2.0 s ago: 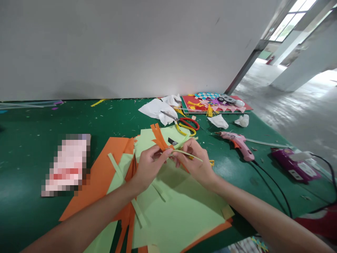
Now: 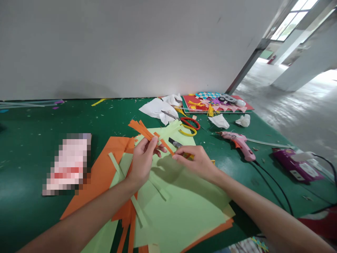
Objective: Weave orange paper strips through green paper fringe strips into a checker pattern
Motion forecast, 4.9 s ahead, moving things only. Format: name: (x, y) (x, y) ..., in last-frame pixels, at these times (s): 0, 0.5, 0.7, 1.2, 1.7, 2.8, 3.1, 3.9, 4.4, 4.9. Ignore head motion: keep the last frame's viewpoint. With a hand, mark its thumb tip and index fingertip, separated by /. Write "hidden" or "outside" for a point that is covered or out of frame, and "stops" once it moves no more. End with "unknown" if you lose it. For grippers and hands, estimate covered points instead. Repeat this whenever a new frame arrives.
orange and green woven paper strips: (160, 140) (163, 141) (164, 141) (170, 146) (167, 145) (171, 147) (170, 146) (171, 148) stops
left hand: (158, 136)/(159, 143) (161, 139)/(162, 145) (162, 140)/(162, 146) (170, 145)/(167, 154) (166, 141)/(165, 150) (173, 148)/(169, 154) (171, 146)/(166, 153) (172, 147)/(170, 155) stops

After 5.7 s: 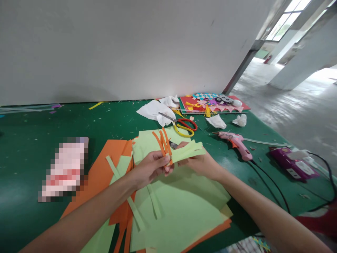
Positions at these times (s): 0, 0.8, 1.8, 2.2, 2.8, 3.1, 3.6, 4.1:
orange and green woven paper strips: (170, 156) (175, 154) (170, 157) (169, 157) (171, 158) (171, 161) (173, 164) (173, 165)
left hand: (173, 158)/(168, 167) (170, 152)/(169, 154) (166, 150)/(165, 159) (165, 149)/(156, 160) (171, 157)/(171, 162) (172, 160)/(167, 166) (174, 163)/(167, 168) (172, 165)/(169, 170)
right hand: (178, 161)/(175, 160) (176, 152)/(178, 158) (170, 163)/(171, 163) (179, 171)/(178, 169) (182, 153)/(184, 155) (183, 150)/(183, 152) (182, 149)/(181, 152) (180, 152)/(180, 154)

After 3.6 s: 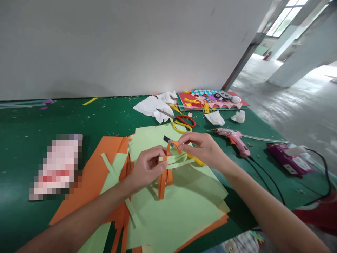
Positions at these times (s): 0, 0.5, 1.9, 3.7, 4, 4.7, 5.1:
orange and green woven paper strips: (169, 161) (169, 162) (169, 162) (168, 160) (168, 159) (163, 146) (164, 148)
left hand: (170, 160)/(164, 166) (169, 162)/(165, 167) (169, 162)/(163, 167) (170, 158)/(165, 164) (169, 157)/(165, 162) (158, 146)/(157, 149) (160, 146)/(158, 150)
right hand: (179, 146)/(178, 149) (177, 149)/(177, 151) (175, 152)/(176, 155) (176, 151)/(176, 153) (175, 153)/(177, 156) (186, 132)/(183, 139) (170, 155)/(171, 157)

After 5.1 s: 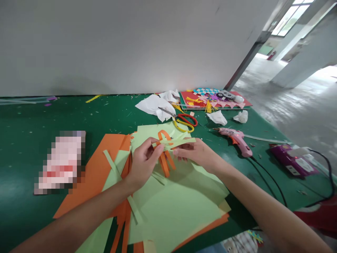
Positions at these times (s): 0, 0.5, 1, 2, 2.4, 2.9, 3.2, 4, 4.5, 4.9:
left hand: (162, 144)/(160, 148) (160, 142)/(157, 150) (163, 141)/(160, 147) (163, 140)/(158, 145) (160, 138)/(157, 144) (169, 145)/(165, 147) (167, 144)/(163, 147) (170, 147)/(166, 148) (171, 148)/(169, 140) (170, 149)/(169, 139)
right hand: (172, 152)/(173, 155) (169, 154)/(177, 158) (174, 147)/(179, 155) (177, 146)/(182, 153) (176, 150)/(182, 156) (175, 146)/(176, 152) (175, 150)/(179, 158) (174, 149)/(174, 154) (176, 156)/(178, 159) (174, 151)/(173, 157)

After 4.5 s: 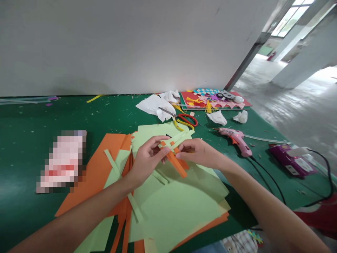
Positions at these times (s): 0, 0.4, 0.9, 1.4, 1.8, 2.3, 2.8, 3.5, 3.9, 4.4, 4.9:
left hand: (171, 147)/(169, 139) (171, 148)/(170, 139) (172, 148)/(170, 139) (171, 148)/(168, 143) (167, 146)/(169, 151) (170, 149)/(168, 153) (169, 148)/(166, 152) (170, 150)/(168, 149) (175, 158)/(169, 149) (173, 156)/(168, 152) (174, 156)/(167, 152)
right hand: (177, 155)/(178, 158) (174, 151)/(173, 156) (175, 149)/(174, 158) (173, 150)/(174, 158) (174, 150)/(183, 159) (173, 153)/(183, 161) (174, 147)/(182, 154) (174, 155)/(178, 157) (180, 149)/(186, 153) (179, 150)/(184, 154) (179, 150)/(182, 153)

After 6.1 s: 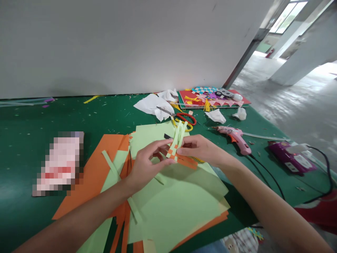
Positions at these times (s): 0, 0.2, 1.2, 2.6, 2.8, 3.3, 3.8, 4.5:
left hand: (174, 160)/(172, 142) (175, 159)/(173, 143) (170, 149)/(165, 154) (171, 151)/(164, 159) (171, 151)/(162, 160) (172, 153)/(163, 162) (168, 150)/(172, 145) (170, 150)/(170, 146)
right hand: (176, 153)/(181, 157) (176, 151)/(181, 157) (176, 147)/(180, 157) (175, 151)/(176, 155) (176, 149)/(178, 156) (173, 154)/(175, 156) (175, 153)/(174, 154) (174, 155)/(178, 159)

